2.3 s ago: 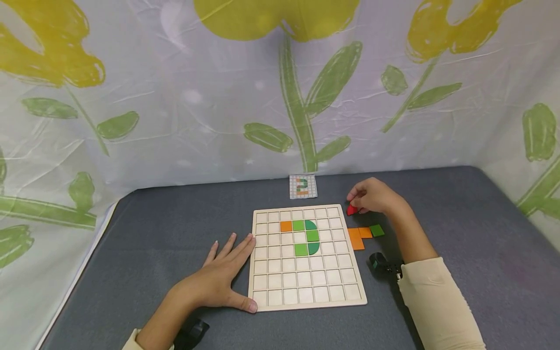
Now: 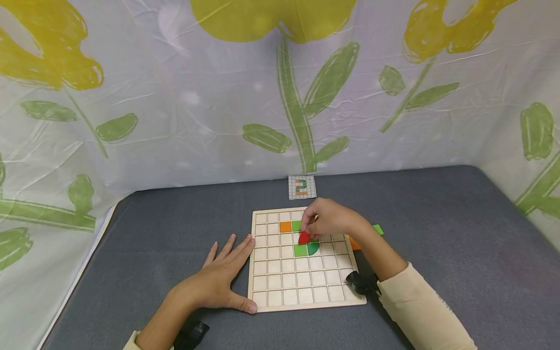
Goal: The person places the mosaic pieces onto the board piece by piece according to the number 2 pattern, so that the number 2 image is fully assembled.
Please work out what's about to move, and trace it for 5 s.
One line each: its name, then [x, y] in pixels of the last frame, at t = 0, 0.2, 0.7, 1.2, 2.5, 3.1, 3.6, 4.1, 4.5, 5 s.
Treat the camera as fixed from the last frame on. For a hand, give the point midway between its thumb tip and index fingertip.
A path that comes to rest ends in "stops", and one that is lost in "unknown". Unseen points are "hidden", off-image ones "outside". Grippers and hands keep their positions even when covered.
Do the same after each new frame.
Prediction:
red quarter-circle tile: [304, 238] [299, 242] [289, 247] [287, 252] stops
green square tile: [378, 229] [378, 229] [378, 229] [378, 229] [378, 229] [378, 229] [377, 228] [375, 226] [372, 229] [354, 236]
right hand: [301, 232] [295, 236] [284, 241] [283, 247] [367, 228] [359, 226] [362, 226] [368, 224] [367, 225] [349, 232]

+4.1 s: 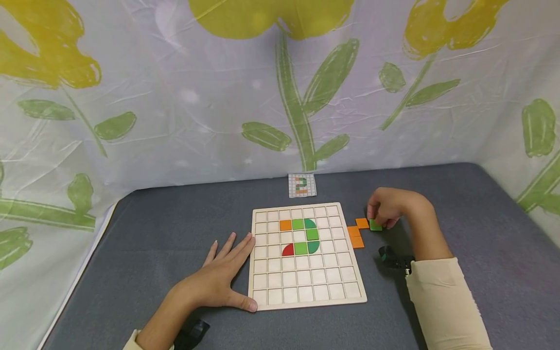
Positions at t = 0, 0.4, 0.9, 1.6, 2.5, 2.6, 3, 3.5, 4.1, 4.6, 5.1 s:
green square tile: [375, 225] [373, 227] [354, 234] [334, 249] [304, 258] [301, 259] [288, 260] stops
right hand: [368, 223] [367, 223] [349, 230] [329, 244] [301, 252] [297, 252] [281, 254] [286, 256] [323, 226] [355, 227] [359, 229]

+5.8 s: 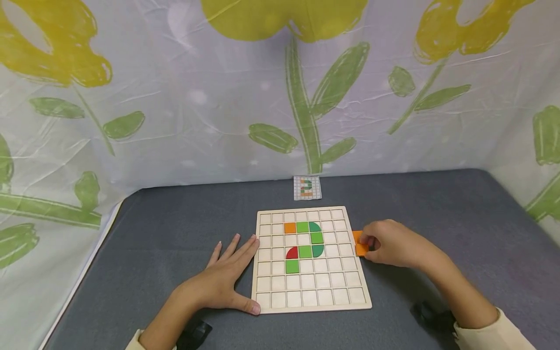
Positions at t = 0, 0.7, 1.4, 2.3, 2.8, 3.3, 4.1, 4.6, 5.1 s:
orange square tile: [361, 249] [342, 273] [323, 280] [302, 283] [294, 282] stops
right hand: [358, 252] [340, 275] [327, 279] [303, 285] [295, 286] [300, 289] [354, 236] stops

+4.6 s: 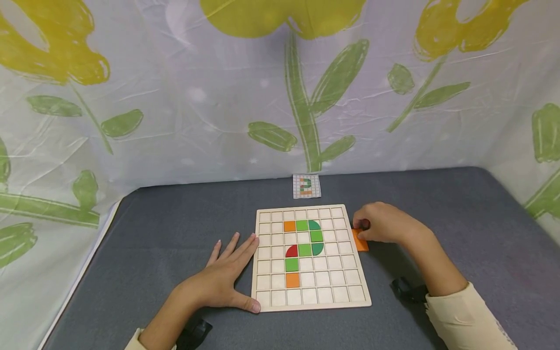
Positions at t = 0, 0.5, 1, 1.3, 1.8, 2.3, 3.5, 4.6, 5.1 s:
orange square tile: [357, 234] [360, 229] [361, 232] [359, 237] [351, 252] [339, 273] [316, 278] [308, 279] [308, 279]
right hand: [352, 235] [356, 232] [358, 234] [357, 239] [350, 255] [340, 272] [319, 278] [316, 275] [356, 244]

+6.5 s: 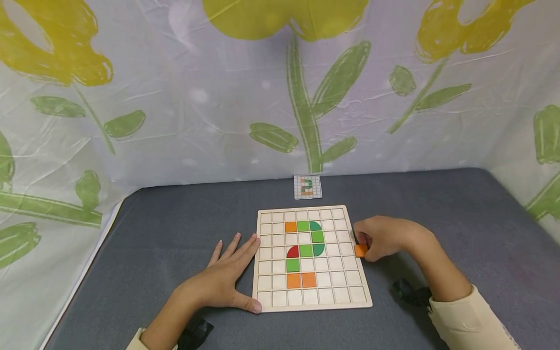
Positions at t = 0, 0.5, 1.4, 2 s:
orange square tile: [361, 251] [350, 261] [335, 276] [323, 279]
right hand: [362, 251] [350, 263] [336, 277] [327, 278]

